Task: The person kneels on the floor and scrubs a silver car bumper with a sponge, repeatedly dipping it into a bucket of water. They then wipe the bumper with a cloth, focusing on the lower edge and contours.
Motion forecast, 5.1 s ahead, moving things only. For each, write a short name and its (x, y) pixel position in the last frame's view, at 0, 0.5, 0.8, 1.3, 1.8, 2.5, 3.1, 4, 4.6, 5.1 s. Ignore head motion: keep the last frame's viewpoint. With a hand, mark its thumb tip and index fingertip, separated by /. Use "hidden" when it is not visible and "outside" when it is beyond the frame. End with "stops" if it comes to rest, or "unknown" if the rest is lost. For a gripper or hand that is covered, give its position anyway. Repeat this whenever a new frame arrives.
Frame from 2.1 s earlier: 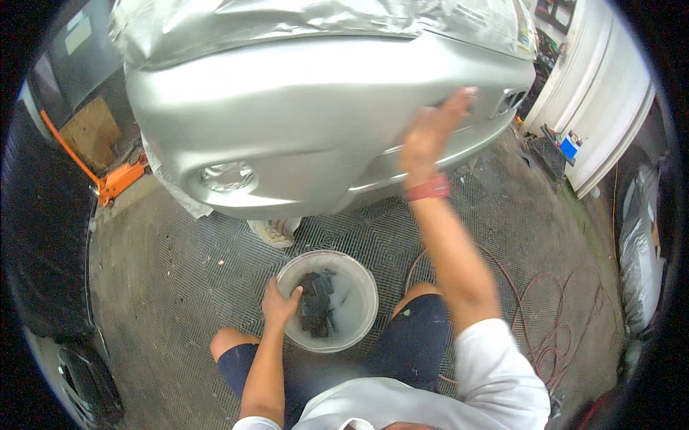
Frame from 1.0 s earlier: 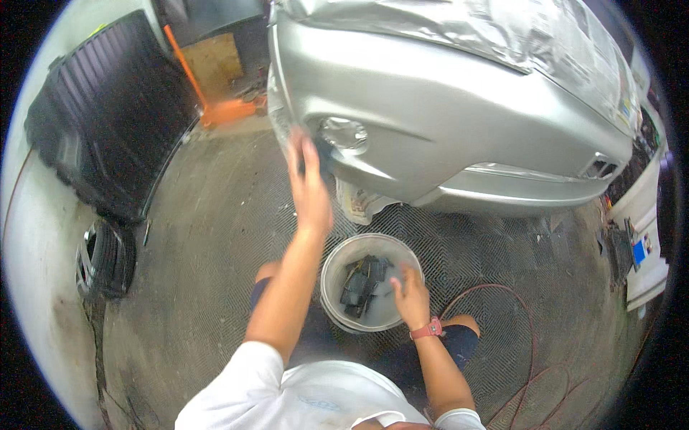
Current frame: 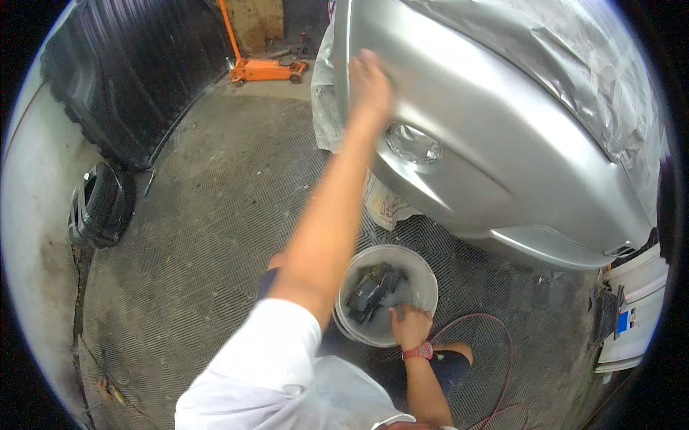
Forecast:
dark sanding sponge: hidden hidden hidden hidden (376, 166) (431, 165) (487, 167) (439, 258) (416, 292) hidden
left hand: (389, 66)/(366, 68) (354, 71)/(345, 63) (354, 91)/(343, 73) (376, 166)/(362, 155) (386, 153)/(363, 124) (472, 227)/(441, 194) (508, 176)/(461, 144) (380, 8)/(373, 25) (407, 293)/(409, 286) (390, 318)/(393, 306)
right hand: (393, 312)/(404, 310) (392, 314)/(404, 310) (397, 315)/(407, 311) (397, 315)/(406, 313) (395, 309)/(404, 310) (392, 311)/(401, 310) (391, 308)/(398, 308) (393, 310)/(402, 309) (422, 290)/(427, 287) (408, 298)/(415, 296)

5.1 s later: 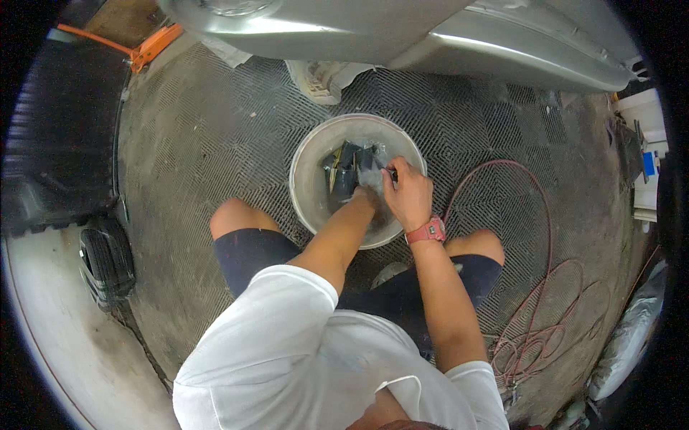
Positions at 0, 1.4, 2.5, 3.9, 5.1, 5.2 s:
dark sanding sponge: hidden hidden (124, 333) hidden (443, 245) (431, 246)
blue-gray cloth: hidden hidden hidden hidden (172, 300) (181, 255)
left hand: (391, 198)/(389, 183) (375, 197)/(382, 179) (113, 328)/(110, 321) (74, 185)/(127, 194) (132, 255)/(195, 257) (137, 214)/(182, 220)

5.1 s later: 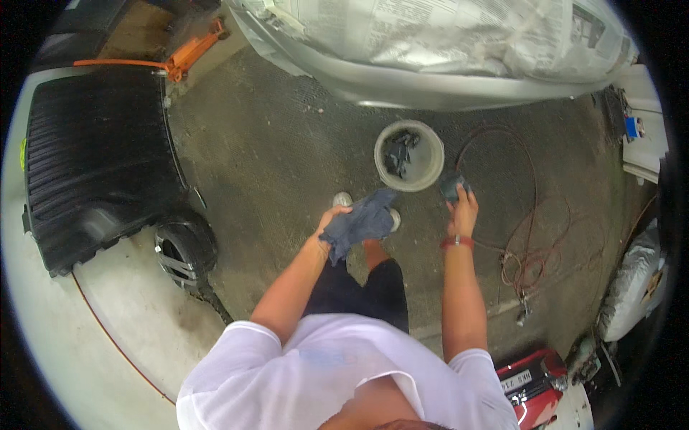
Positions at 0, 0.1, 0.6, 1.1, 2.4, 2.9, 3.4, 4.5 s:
dark sanding sponge: (452, 187) (449, 187) (411, 171) (412, 166) stops
blue-gray cloth: (360, 223) (348, 206) (306, 71) (305, 63) (266, 7) (331, 72) (373, 103) (327, 82)
left hand: (351, 206)/(365, 203) (330, 191)/(343, 190) (287, 86)/(272, 60) (335, 61)/(331, 42) outside (301, 64)/(302, 55) (353, 94)/(355, 83) (338, 83)/(327, 63)
right hand: (459, 185)/(456, 184) (454, 188)/(453, 190) (408, 168)/(413, 168) stops

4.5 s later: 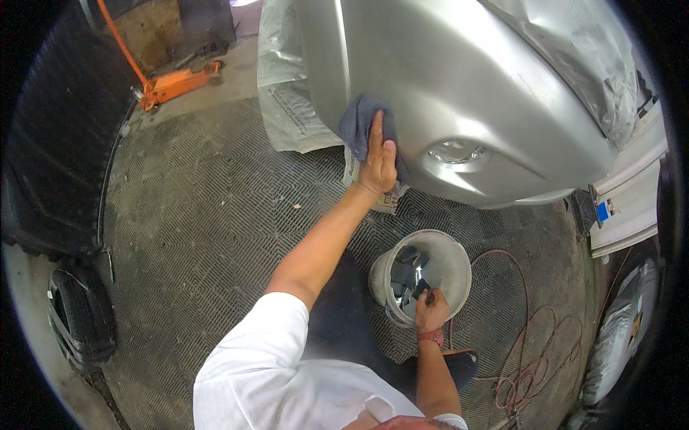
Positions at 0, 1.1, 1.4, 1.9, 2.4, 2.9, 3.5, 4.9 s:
dark sanding sponge: (422, 290) (421, 291) (425, 293) (424, 290) (430, 283) (437, 288) (423, 291) (424, 291)
blue-gray cloth: (368, 129) (548, 113) (530, 118) (356, 107) (405, 39) (530, 93) (353, 59) (400, 142)
left hand: (383, 136)/(371, 105) (576, 168)/(575, 124) (545, 165)/(521, 128) (379, 92)/(352, 61) (435, 33)/outside (553, 133)/(568, 91) (378, 36)/(356, 10) (408, 143)/(380, 106)
right hand: (425, 292)/(430, 297) (420, 290)/(424, 293) (423, 290)/(428, 292) (422, 287)/(426, 286) (439, 284)/(441, 279) (439, 287)/(447, 282) (422, 291)/(429, 287) (419, 293)/(427, 289)

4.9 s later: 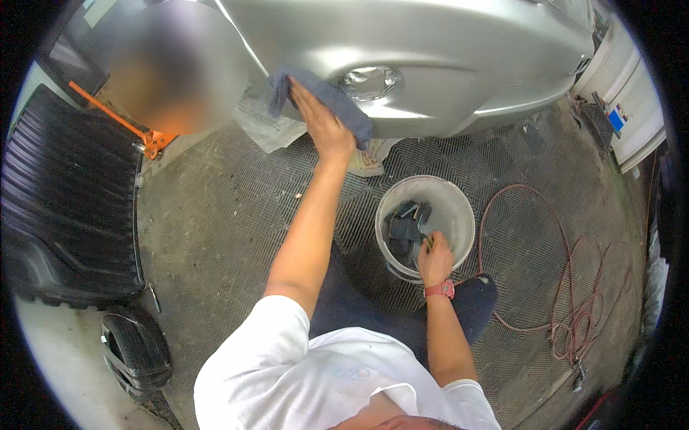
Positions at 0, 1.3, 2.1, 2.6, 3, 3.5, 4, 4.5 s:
dark sanding sponge: (428, 241) (488, 144) (417, 82) (349, 83) (339, 77) (464, 202) (432, 228) (435, 231)
blue-gray cloth: (325, 102) (326, 121) (302, 191) (303, 186) (297, 180) (334, 55) (462, 99) (390, 119)
left hand: (335, 100)/(293, 81) (336, 112)/(296, 91) (292, 173)/(300, 168) (296, 165)/(301, 170) (296, 162)/(298, 161) (376, 74)/(360, 29) (475, 105)/(472, 89) (413, 139)/(408, 111)
right hand: (424, 244)/(432, 238) (480, 151)/(491, 125) (411, 103)/(382, 65) (354, 110)/(320, 72) (349, 104)/(312, 73) (455, 205)/(475, 176) (420, 236)/(432, 218) (426, 235)/(439, 220)

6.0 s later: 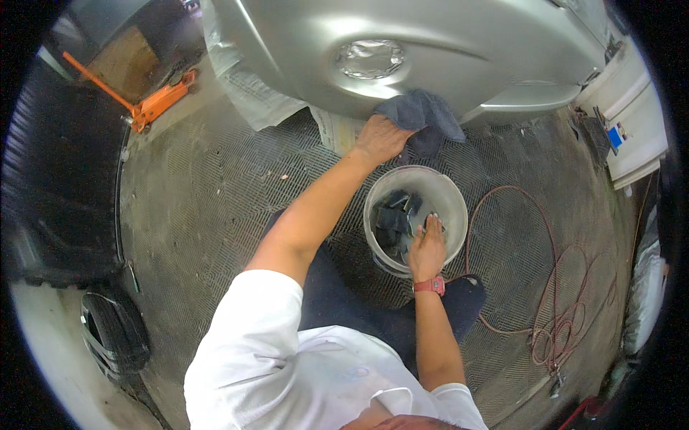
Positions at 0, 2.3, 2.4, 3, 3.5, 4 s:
dark sanding sponge: (428, 226) (432, 231) (434, 231) (456, 207) (459, 195) (528, 179)
blue-gray cloth: (422, 118) (254, 54) (261, 62) (399, 136) (468, 127) (456, 207)
white plastic bucket: (415, 220) (415, 220) (415, 220) (420, 222) (465, 219) (503, 209)
left hand: (407, 144)/(404, 126) (271, 30)/(265, 39) (278, 33)/(269, 42) (388, 105)/(392, 101) (487, 105)/(478, 100) (449, 167)/(449, 158)
right hand: (419, 229)/(430, 217) (435, 232)/(440, 221) (439, 231)/(444, 221) (447, 215)/(455, 205) (456, 202)/(456, 194) (523, 172)/(522, 166)

